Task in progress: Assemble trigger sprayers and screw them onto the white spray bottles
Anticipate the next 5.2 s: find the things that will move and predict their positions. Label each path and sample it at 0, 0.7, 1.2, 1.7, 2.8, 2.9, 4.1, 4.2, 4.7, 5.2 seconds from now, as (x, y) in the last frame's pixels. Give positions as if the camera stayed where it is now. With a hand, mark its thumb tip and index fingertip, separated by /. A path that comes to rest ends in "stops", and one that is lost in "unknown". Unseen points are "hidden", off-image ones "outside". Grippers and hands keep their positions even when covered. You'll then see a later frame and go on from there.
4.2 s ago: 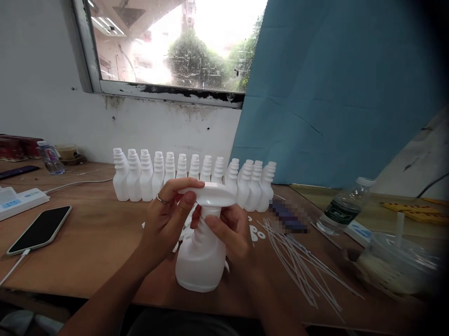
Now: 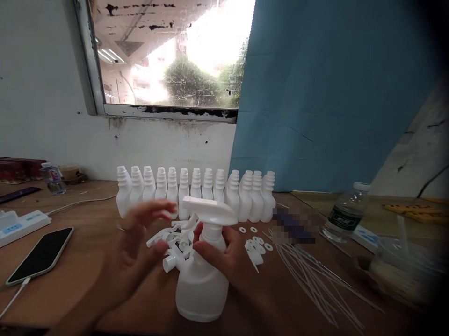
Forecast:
white spray bottle with trigger head: (204, 271) (71, 169) (75, 190) stops
white trigger sprayer: (173, 259) (173, 259) (173, 259) (173, 259) (175, 259) (176, 260) (214, 299) (214, 293) (215, 297) (217, 299)
right hand: (194, 243)/(196, 236) (273, 248)/(267, 251) (237, 287)/(235, 298) (236, 291)/(234, 303) (236, 292)/(234, 303) (236, 292)/(234, 303) (269, 269)/(248, 249) (267, 267)/(250, 250) (266, 262)/(256, 257) (267, 260)/(262, 257)

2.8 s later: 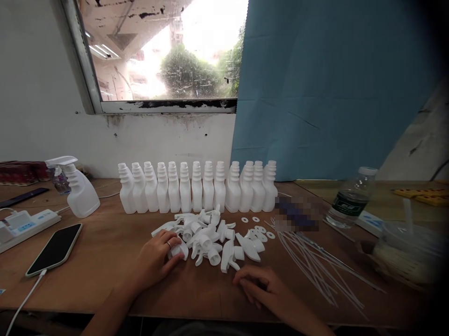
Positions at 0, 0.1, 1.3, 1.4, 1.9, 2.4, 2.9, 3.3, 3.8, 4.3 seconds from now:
white trigger sprayer: (178, 249) (179, 249) (216, 284) (216, 278) (217, 282) (218, 283) (221, 285) (216, 285) stops
small white washer: hidden hidden hidden hidden hidden (265, 246) (236, 268) hidden hidden hidden
left hand: (181, 253)/(182, 245) (181, 255)/(182, 245) (213, 296)/(215, 277) (212, 291)/(215, 272) (212, 293)/(219, 271) (212, 296)/(219, 270) (213, 299)/(224, 267) (213, 301)/(221, 268) (214, 299)/(221, 269) (215, 303)/(221, 286)
right hand: (237, 277)/(236, 287) (237, 277)/(236, 287) (271, 255)/(250, 238) (269, 254)/(252, 239) (268, 250)/(258, 245) (269, 247)/(263, 245) (247, 273)/(240, 271) (236, 295)/(215, 285) (235, 297)/(217, 287) (228, 295)/(216, 280)

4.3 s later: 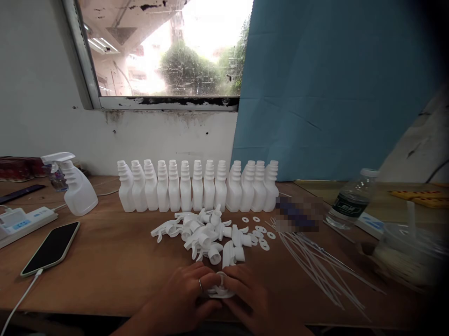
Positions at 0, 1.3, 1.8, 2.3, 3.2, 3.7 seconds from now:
thin plastic dip tube: hidden hidden hidden (306, 190) (282, 240) (294, 249)
left hand: (216, 305)/(223, 288) (212, 301)/(217, 284) (213, 303)/(219, 284) (212, 304)/(219, 284) (213, 300)/(223, 269) (213, 300)/(222, 273)

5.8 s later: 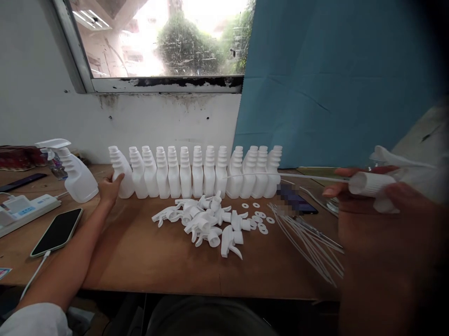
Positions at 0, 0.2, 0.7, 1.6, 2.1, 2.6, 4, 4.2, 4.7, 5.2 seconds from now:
white trigger sprayer: hidden (391, 177) (342, 177) (301, 198) (255, 191) (217, 177) (213, 188) (212, 189) (213, 189) hidden
white plastic bottle: (122, 174) (108, 167) (158, 191) (199, 221) (225, 248) (224, 249) (215, 258) (214, 259) stops
thin plastic dip tube: hidden (311, 172) (245, 180) (252, 212) hidden hidden hidden hidden hidden hidden
left hand: (123, 172)/(118, 176) (105, 168)/(105, 176) (150, 191)/(157, 187) (188, 230)/(188, 212) (217, 250)/(221, 239) (216, 240)/(223, 243) (214, 190)/(216, 185) (213, 192)/(215, 187) (214, 191)/(215, 187) (204, 202)/(204, 185)

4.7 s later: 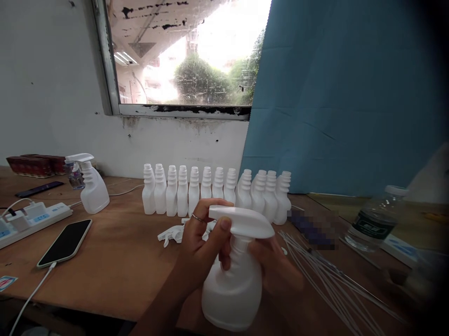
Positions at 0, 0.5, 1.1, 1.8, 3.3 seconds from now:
white trigger sprayer: (241, 223) (244, 225) (264, 234) (79, 152) (101, 162)
white plastic bottle: (233, 289) (234, 292) (241, 298) (105, 182) (116, 192)
left hand: (228, 217)/(228, 212) (218, 227)/(217, 208) (225, 313)/(233, 279) (113, 186)/(95, 180) (175, 224)/(175, 214)
right hand: (243, 243)/(230, 231) (238, 243)/(224, 233) (246, 249)/(229, 255) (286, 237)/(281, 220) (285, 251)/(274, 247)

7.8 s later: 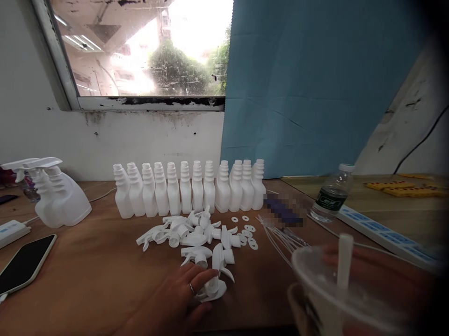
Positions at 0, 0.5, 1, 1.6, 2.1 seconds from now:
left hand: (202, 306)/(217, 274) (202, 305)/(208, 285) (203, 302)/(209, 290) (205, 301)/(212, 290) (205, 300)/(211, 294)

